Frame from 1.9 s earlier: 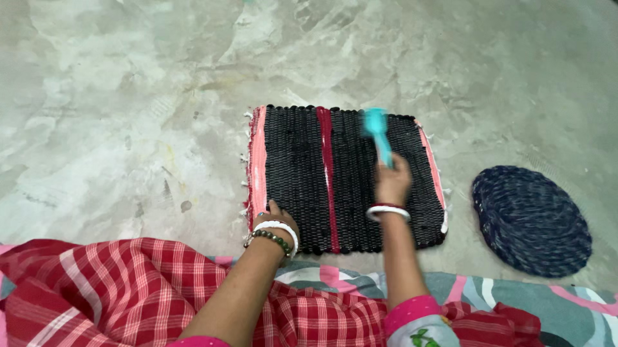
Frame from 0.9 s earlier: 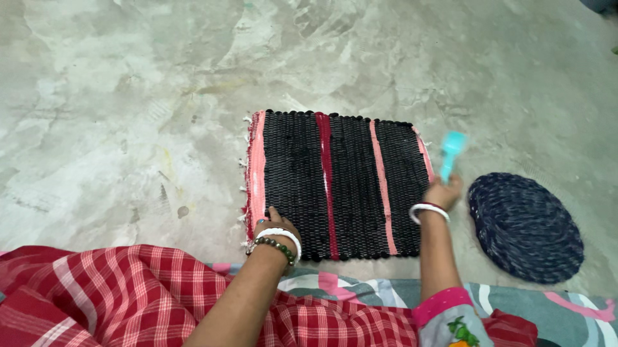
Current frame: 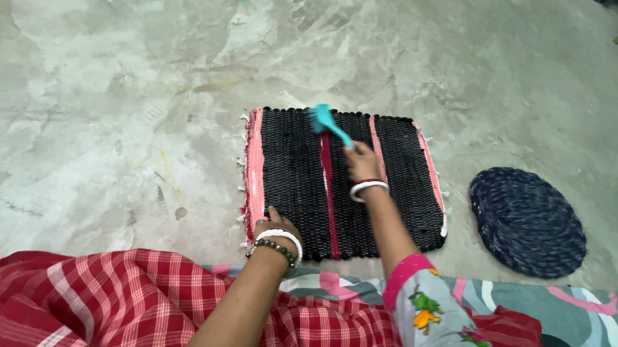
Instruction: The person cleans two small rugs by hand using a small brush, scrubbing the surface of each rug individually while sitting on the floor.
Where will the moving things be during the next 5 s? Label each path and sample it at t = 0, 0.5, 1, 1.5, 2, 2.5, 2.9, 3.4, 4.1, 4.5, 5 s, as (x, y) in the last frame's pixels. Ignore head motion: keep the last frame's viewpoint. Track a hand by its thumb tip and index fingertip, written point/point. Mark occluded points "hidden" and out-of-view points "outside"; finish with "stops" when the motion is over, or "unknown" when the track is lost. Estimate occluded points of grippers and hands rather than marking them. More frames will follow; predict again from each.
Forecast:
turquoise scrub brush: (331, 125) (420, 139) (381, 172) (395, 183) (440, 174) (408, 172) (407, 157) (410, 161) (394, 140) (430, 148) (357, 140)
left hand: (285, 255)/(284, 224) (283, 257)/(283, 224) (285, 256)/(287, 222) (282, 262)/(279, 215) (280, 266)/(280, 216) (286, 258)/(279, 217) (280, 264)/(279, 217) (282, 264)/(280, 217) (279, 264)/(282, 220) (276, 276)/(282, 225) (277, 268)/(282, 222)
right hand: (346, 150)/(344, 147) (424, 156)/(427, 155) (405, 195)/(402, 193) (420, 207)/(422, 213) (448, 198)/(448, 202) (432, 193)/(428, 195) (416, 181)/(416, 182) (416, 183)/(419, 186) (405, 164)/(405, 163) (432, 168)/(434, 168) (377, 161)/(377, 162)

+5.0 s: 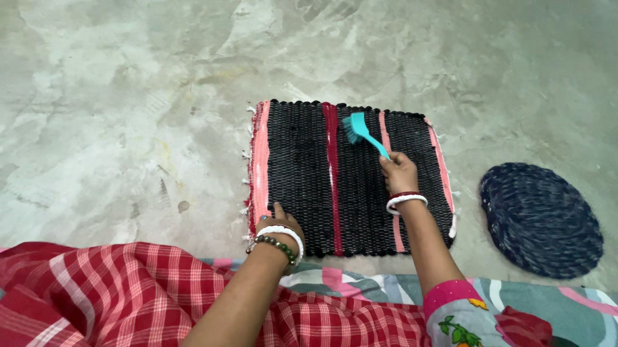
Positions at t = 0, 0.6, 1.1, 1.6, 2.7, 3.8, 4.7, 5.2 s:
turquoise scrub brush: (366, 136) (435, 136) (356, 146) (325, 137) (318, 121) (296, 144) (363, 156) (307, 170)
left hand: (282, 264)/(288, 218) (282, 267)/(287, 225) (285, 260)/(288, 220) (282, 267)/(289, 224) (294, 249)/(294, 222) (294, 254)/(291, 221) (294, 237)/(290, 210) (281, 257)/(282, 216)
right hand: (387, 158)/(387, 159) (435, 159)/(441, 158) (381, 167)/(380, 171) (346, 163)/(345, 161) (337, 144)/(335, 143) (318, 167)/(318, 164) (371, 183)/(367, 186) (334, 190)/(332, 200)

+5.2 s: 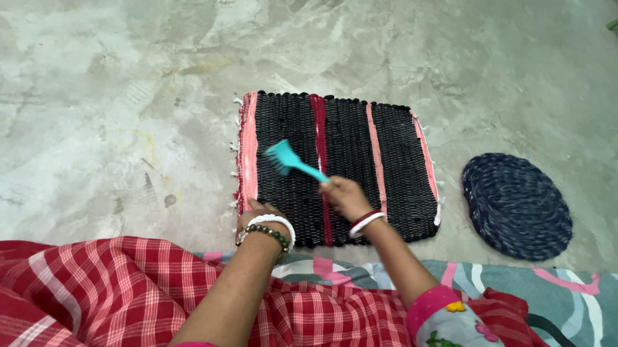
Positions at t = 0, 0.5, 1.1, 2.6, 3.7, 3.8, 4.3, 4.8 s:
turquoise scrub brush: (296, 164) (425, 159) (284, 176) (343, 188) (350, 217) (379, 216) (307, 233) (386, 227)
left hand: (272, 251)/(272, 210) (277, 250)/(269, 206) (272, 251)/(256, 206) (265, 249)/(261, 219) (258, 246)/(257, 229) (259, 245)/(258, 229) (256, 235)/(258, 221) (262, 250)/(264, 239)
right hand: (324, 184)/(322, 194) (437, 178)/(431, 185) (306, 199)/(306, 207) (369, 212)/(367, 217) (378, 241)/(380, 245) (405, 239)/(406, 245) (336, 248)/(338, 255) (412, 243)/(411, 248)

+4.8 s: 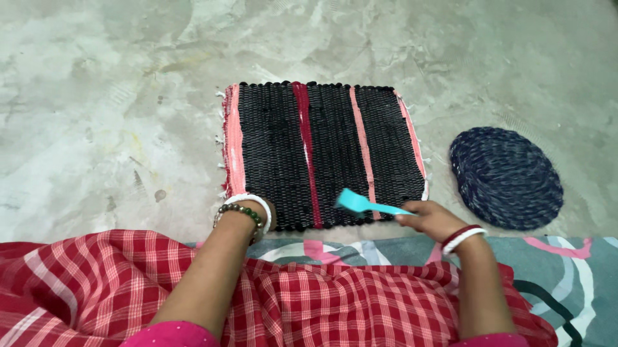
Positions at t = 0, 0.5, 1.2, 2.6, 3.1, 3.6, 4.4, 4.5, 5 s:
turquoise scrub brush: (371, 205) (434, 201) (434, 200) (406, 165) (392, 153) (411, 138) (379, 124) (391, 126) (365, 110)
left hand: (250, 236)/(253, 226) (251, 238)/(254, 226) (253, 237)/(254, 228) (276, 242)/(261, 208) (276, 242)/(265, 217) (277, 240)/(262, 196) (266, 242)/(266, 216) stops
right hand: (396, 218)/(397, 224) (455, 217)/(459, 222) (468, 210)/(467, 222) (428, 183)/(427, 192) (410, 173)/(411, 182) (421, 162)/(421, 169) (394, 145)/(396, 149) (401, 145)/(403, 150) (377, 132)/(378, 134)

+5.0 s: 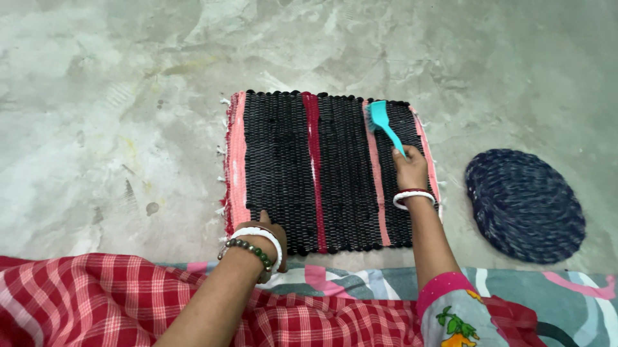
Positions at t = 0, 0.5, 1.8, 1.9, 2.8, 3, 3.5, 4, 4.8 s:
turquoise scrub brush: (385, 126) (434, 133) (428, 129) (432, 131) (374, 132) (431, 150) (245, 160) (384, 147) (261, 179)
right hand: (397, 151)/(397, 153) (433, 153)/(433, 155) (432, 146)/(430, 151) (432, 149)/(431, 155) (389, 161)/(385, 162) (433, 172)/(432, 177) (274, 178)/(273, 181) (402, 174)/(399, 177) (289, 200)/(288, 201)

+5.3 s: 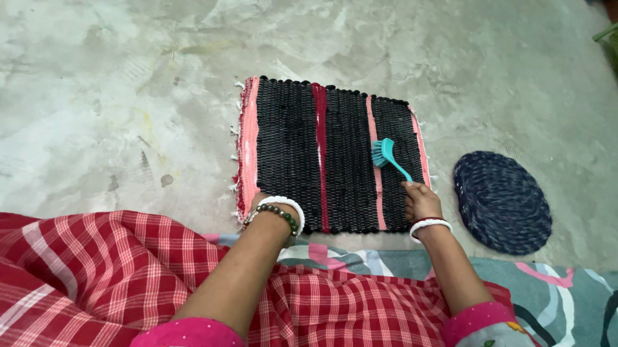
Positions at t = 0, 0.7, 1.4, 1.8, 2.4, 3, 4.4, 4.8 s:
turquoise scrub brush: (390, 159) (385, 170) (377, 170) (354, 159) (359, 160) (345, 141) (400, 179) (411, 204)
right hand: (406, 184)/(401, 186) (400, 195)/(398, 195) (381, 192)/(380, 199) (361, 180)/(362, 181) (366, 179)/(370, 175) (347, 157)/(356, 151) (397, 198)/(397, 199) (413, 224)/(416, 223)

